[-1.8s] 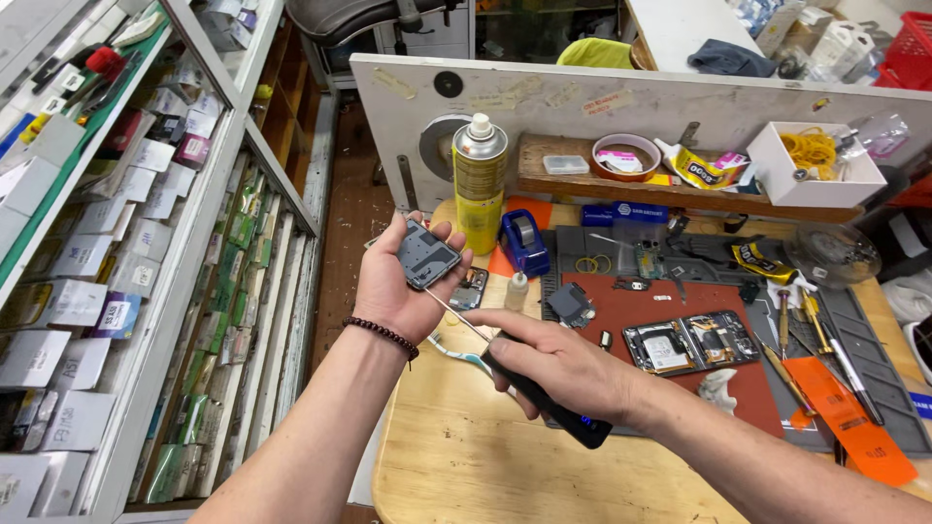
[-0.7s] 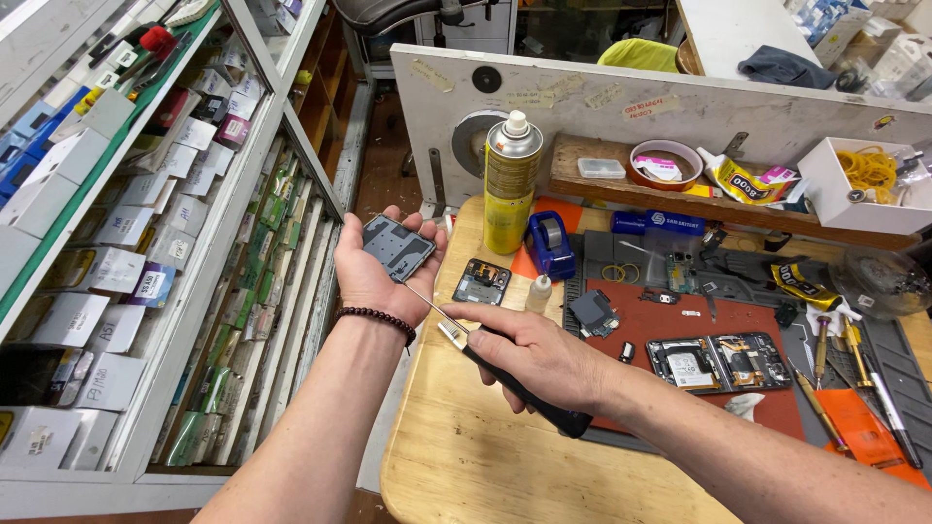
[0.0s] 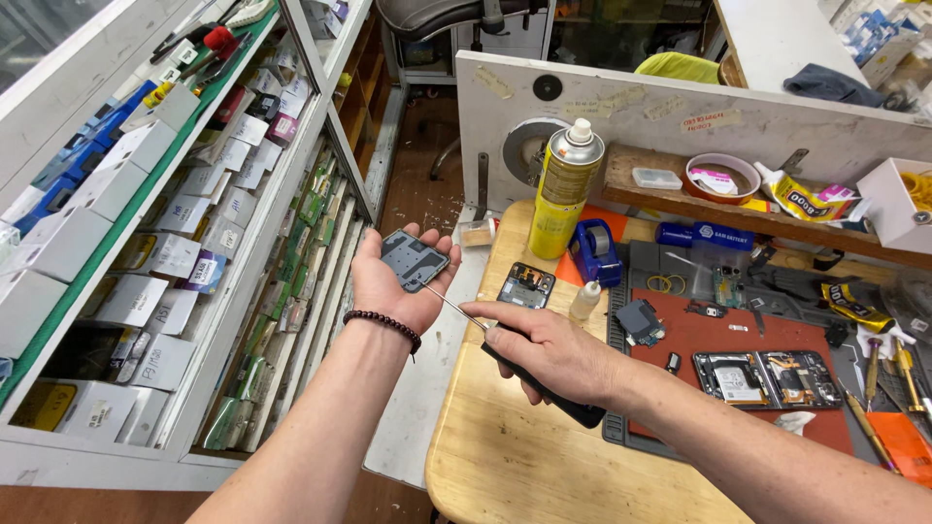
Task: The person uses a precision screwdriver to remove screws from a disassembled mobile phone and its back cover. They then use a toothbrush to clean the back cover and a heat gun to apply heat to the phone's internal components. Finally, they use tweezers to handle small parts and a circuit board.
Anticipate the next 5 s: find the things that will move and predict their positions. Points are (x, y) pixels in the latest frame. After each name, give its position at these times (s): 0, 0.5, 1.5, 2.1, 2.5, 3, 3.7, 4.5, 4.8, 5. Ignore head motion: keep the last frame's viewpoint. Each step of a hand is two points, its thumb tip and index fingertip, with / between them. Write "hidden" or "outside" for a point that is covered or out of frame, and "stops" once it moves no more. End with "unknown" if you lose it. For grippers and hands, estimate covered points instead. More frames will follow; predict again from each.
gray phone back cover: (412, 261) (427, 257) (427, 257) (457, 263) (458, 268) (428, 274) (427, 253) (436, 257) (426, 248) (436, 253)
black electric screwdriver tool: (539, 378) (556, 363) (564, 352) (600, 359) (603, 353) (571, 334) (563, 333) (561, 339) (544, 357) (553, 356)
left hand: (369, 232)/(412, 228) (388, 232)/(428, 229) (404, 221)/(442, 225) (461, 224)/(495, 227) (466, 230)/(502, 236) (437, 234)/(469, 244) (436, 213)/(470, 221) (424, 252)/(429, 255) (420, 239)/(433, 235) (430, 244)/(433, 221)
right hand: (491, 336)/(462, 311) (509, 319)/(481, 296) (516, 310)/(490, 286) (551, 318)/(518, 292) (554, 312)/(520, 287) (523, 300)/(492, 278) (535, 268)/(491, 253) (526, 294)/(499, 274) (517, 301)/(484, 283) (522, 300)/(492, 281)

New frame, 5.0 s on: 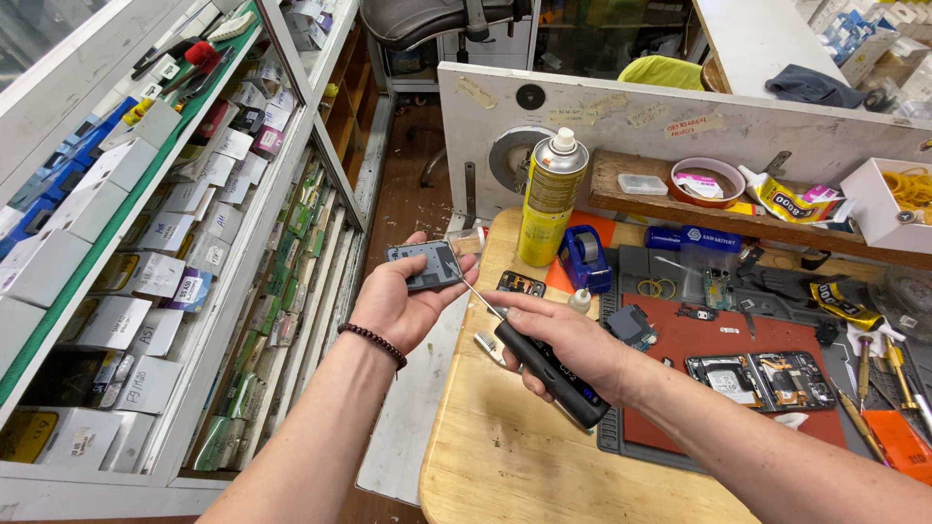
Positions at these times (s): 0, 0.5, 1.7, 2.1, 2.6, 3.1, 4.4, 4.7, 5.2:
gray phone back cover: (427, 266) (424, 277) (415, 293) (415, 296) (414, 271) (417, 267) (429, 251) (423, 248) (418, 259)
black electric screwdriver tool: (548, 368) (543, 368) (544, 370) (542, 365) (533, 379) (533, 377) (529, 374) (523, 371) (525, 366)
left hand: (419, 257)/(423, 234) (418, 267)/(428, 252) (410, 281)/(432, 270) (409, 284)/(433, 276) (406, 271)/(412, 257) (408, 267)/(421, 260) (430, 256)/(429, 254) (429, 256)/(426, 253) (421, 265)/(418, 263)
right hand: (514, 313)/(484, 294) (510, 309)/(483, 292) (507, 324)/(479, 304) (509, 319)/(482, 296) (498, 334)/(466, 315) (504, 316)/(471, 303) (501, 318)/(474, 295) (501, 308)/(471, 294) (496, 306)/(470, 293)

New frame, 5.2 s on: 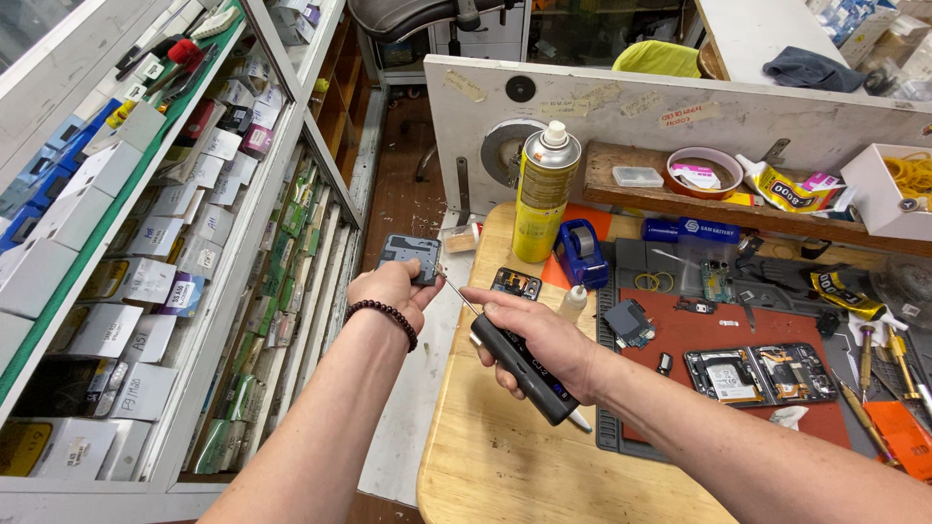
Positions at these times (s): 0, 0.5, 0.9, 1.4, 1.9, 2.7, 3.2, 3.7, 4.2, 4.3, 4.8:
gray phone back cover: (411, 258) (413, 271) (413, 280) (408, 286) (416, 280) stops
black electric screwdriver tool: (520, 365) (513, 364) (515, 347) (527, 369) (536, 365) (547, 360) (543, 362) (532, 364) (527, 360) (526, 359) (520, 351)
left hand: (414, 264)/(411, 262) (411, 275)/(415, 274) (410, 287)/(413, 285) (403, 289)/(408, 288) (410, 283)/(416, 281) stops
right hand: (490, 305)/(463, 292) (483, 313)/(466, 291) (492, 297)/(482, 278) (479, 336)/(457, 315) (490, 328)/(466, 307) (498, 330)/(472, 304) (497, 328)/(473, 304) (497, 317)/(477, 292) (495, 310)/(477, 289) (494, 311)/(478, 289) (488, 300)/(475, 281)

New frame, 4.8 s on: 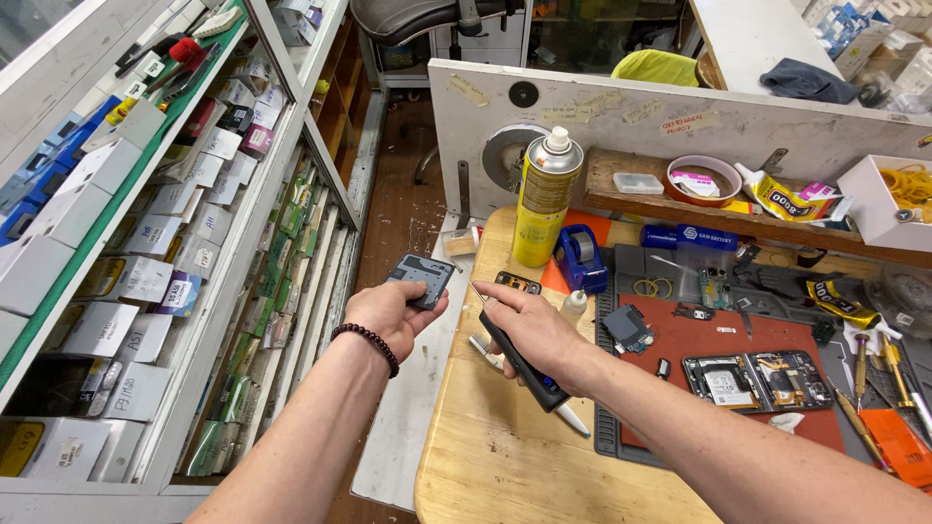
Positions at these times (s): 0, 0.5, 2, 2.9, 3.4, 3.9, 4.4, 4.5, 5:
gray phone back cover: (421, 279) (418, 284) (422, 274) (420, 292) (415, 280) (425, 275) (423, 288) (424, 290) (408, 316)
black electric screwdriver tool: (521, 357) (526, 356) (525, 376) (522, 350) (514, 364) (512, 369) (520, 358) (519, 359) (591, 382)
left hand: (417, 284)/(422, 284) (411, 288)/(417, 291) (413, 277)/(412, 270) (413, 296)/(413, 288) (404, 278)/(393, 270) (426, 287)/(418, 271) (421, 300)/(415, 280) (419, 300)/(413, 281) (386, 308)/(398, 300)
right hand: (490, 305)/(476, 285) (488, 312)/(473, 288) (493, 329)/(470, 299) (495, 301)/(484, 281) (477, 320)/(454, 292) (481, 321)/(458, 290) (490, 310)/(471, 286) (490, 313)/(472, 287) (554, 333)/(525, 312)

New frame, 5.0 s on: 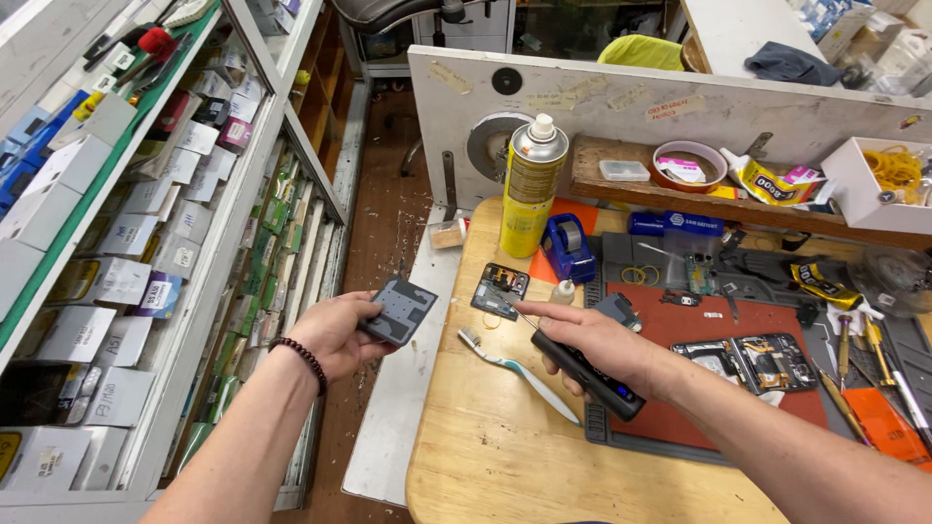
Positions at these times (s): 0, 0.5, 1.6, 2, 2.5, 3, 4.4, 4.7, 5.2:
gray phone back cover: (398, 311) (504, 332) (512, 320) stops
black electric screwdriver tool: (584, 371) (647, 423) (483, 354) (449, 376) (466, 380) (415, 385) (354, 369) (352, 371) (338, 393)
thin metal scraper blade: hidden (616, 383) (616, 383) (569, 367) (594, 335) (435, 303) (298, 285) (300, 287) (306, 278)
left hand: (376, 304)/(388, 295) (491, 331)/(481, 323) (466, 261)/(477, 265) (473, 282)/(485, 289) (489, 301)/(501, 309) (422, 298)/(430, 307) (347, 300)/(368, 316) (349, 302)/(367, 317) (349, 288)/(355, 311)
right hand: (546, 324)/(516, 303) (612, 361)/(581, 336) (482, 339)/(477, 320) (579, 369)/(583, 353) (590, 346)/(590, 341) (446, 293)/(445, 318) (344, 278)/(355, 308) (340, 279)/(350, 310) (356, 286)/(360, 305)

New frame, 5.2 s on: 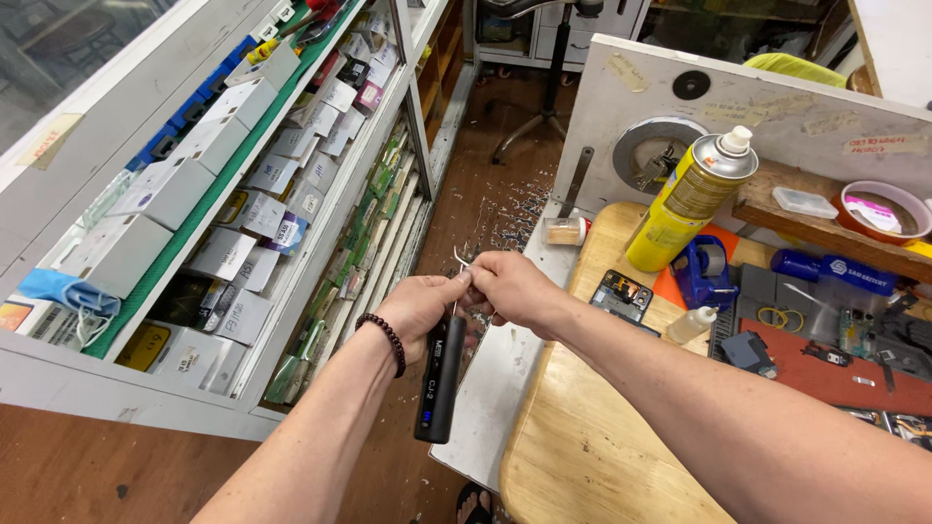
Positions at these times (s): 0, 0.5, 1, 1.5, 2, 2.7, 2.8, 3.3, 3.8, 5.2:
black electric screwdriver tool: (441, 373) (436, 368) (453, 362) (438, 375) (445, 377) (442, 382) (434, 381) (439, 389) (453, 378) (660, 468)
thin metal scraper blade: (463, 261) (473, 264) (467, 267) hidden hidden (492, 290) (497, 262) (484, 268) hidden (759, 402)
left hand: (469, 273)/(470, 297) (474, 272)/(478, 281) (468, 278)/(474, 280) (462, 290)/(465, 298) (467, 297)/(474, 307) (462, 274)/(468, 284) (460, 272)/(467, 284) (485, 280)/(490, 295) (492, 299)/(494, 306) (686, 321)/(697, 328)
right hand: (472, 272)/(471, 292) (478, 267)/(479, 287) (468, 266)/(467, 292) (463, 274)/(466, 301) (466, 276)/(474, 300) (500, 284)/(507, 303) (503, 268)/(506, 289) (495, 269)/(502, 294) (499, 273)/(506, 287) (755, 412)/(729, 419)

